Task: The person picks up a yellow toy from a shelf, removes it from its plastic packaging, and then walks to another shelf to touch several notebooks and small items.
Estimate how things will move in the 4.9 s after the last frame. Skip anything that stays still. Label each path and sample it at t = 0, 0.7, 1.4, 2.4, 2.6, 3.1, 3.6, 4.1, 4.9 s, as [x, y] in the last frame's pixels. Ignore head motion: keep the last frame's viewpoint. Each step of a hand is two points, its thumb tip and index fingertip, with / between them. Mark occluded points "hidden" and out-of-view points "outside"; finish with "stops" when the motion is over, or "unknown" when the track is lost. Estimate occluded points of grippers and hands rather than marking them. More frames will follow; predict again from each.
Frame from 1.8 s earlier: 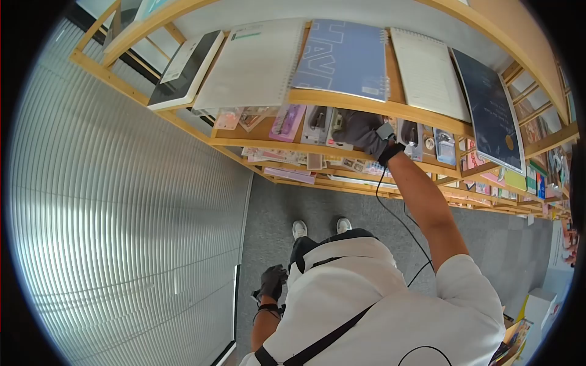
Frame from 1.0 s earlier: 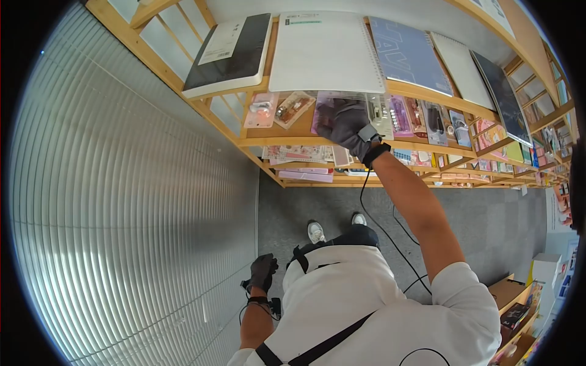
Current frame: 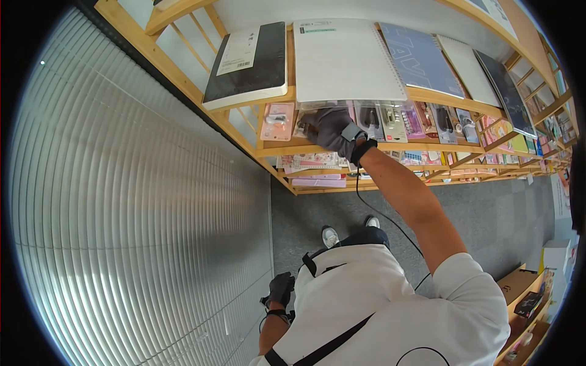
right hand: [310, 130]/[307, 121] [272, 131]/[266, 116] [279, 125]/[280, 110] [337, 135]/[339, 123] [333, 138]/[335, 127] [360, 137]/[361, 122] [354, 131]/[357, 113] [358, 120]/[356, 108] [379, 119]/[382, 111]

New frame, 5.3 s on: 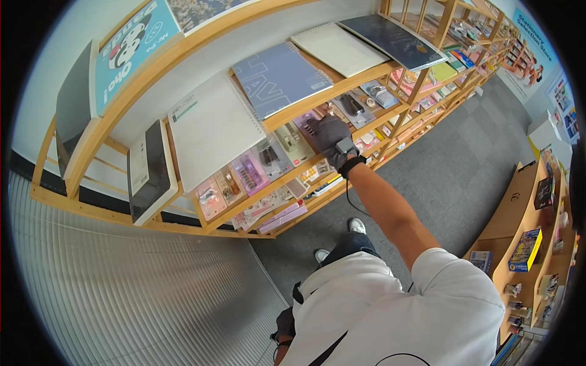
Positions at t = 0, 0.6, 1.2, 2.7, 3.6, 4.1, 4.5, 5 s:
left hand: [301, 310]/[297, 303] [301, 299]/[297, 296] [317, 285]/[313, 282] [337, 273]/[333, 274] [339, 271]/[339, 273] [332, 283]/[331, 284] [313, 289]/[316, 291] [301, 294]/[299, 293]
right hand: [311, 129]/[311, 119] [334, 114]/[325, 105] [344, 106]/[342, 93] [381, 90]/[380, 85] [348, 109]/[344, 94] [312, 131]/[304, 122] [306, 133]/[295, 120] [278, 154]/[271, 138]

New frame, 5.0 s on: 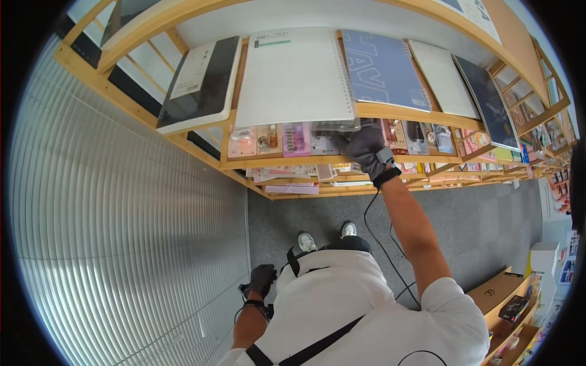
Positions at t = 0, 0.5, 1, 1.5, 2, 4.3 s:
left hand: [275, 268]/[274, 267] [269, 272]/[269, 273] [266, 279]/[268, 281] [280, 276]/[278, 279] [315, 299]/[310, 300] [389, 329]/[384, 323]
right hand: [336, 135]/[337, 116] [291, 151]/[284, 135] [281, 158]/[276, 144] [382, 291]/[381, 292] [363, 350]/[360, 350] [395, 365]/[395, 362]

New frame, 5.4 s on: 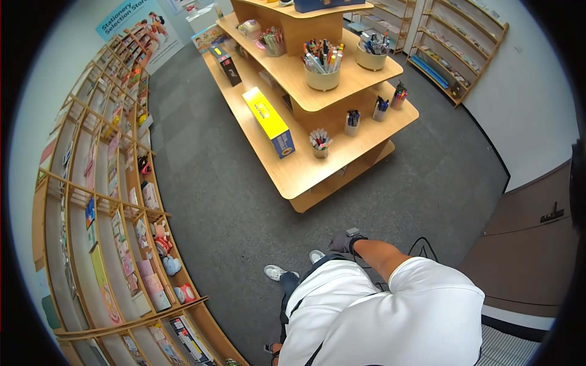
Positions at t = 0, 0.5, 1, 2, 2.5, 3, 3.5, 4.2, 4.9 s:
left hand: [279, 334]/[278, 333] [287, 311]/[286, 311] [265, 282]/[266, 282] [196, 277]/[200, 279] [173, 230]/[177, 233] [169, 212]/[170, 214] [141, 133]/[143, 135] [146, 116]/[148, 119] [158, 79]/[157, 82]
right hand: [331, 249]/[334, 245] [329, 249]/[332, 245] [310, 245]/[313, 241] [233, 194]/[237, 196] [190, 153]/[196, 154] [196, 134]/[204, 135] [190, 126]/[195, 128] [174, 78]/[178, 80] [170, 85]/[173, 89]

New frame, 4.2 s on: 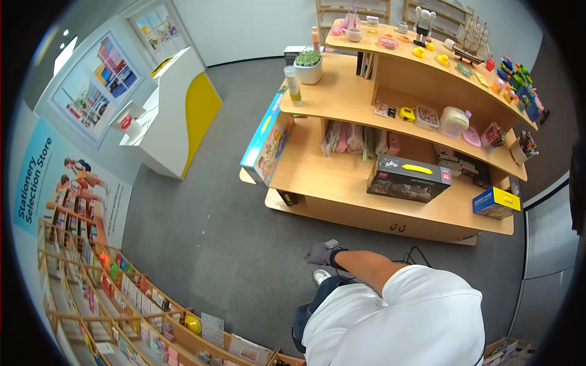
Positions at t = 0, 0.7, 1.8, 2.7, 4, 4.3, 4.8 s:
left hand: [295, 342]/[296, 342] [225, 278]/[229, 284] [293, 252]/[288, 252] [281, 258]/[278, 258] [289, 262]/[285, 262] stops
right hand: [307, 260]/[310, 256] [328, 276]/[335, 275] [343, 311]/[342, 314] [351, 308]/[351, 310] stops

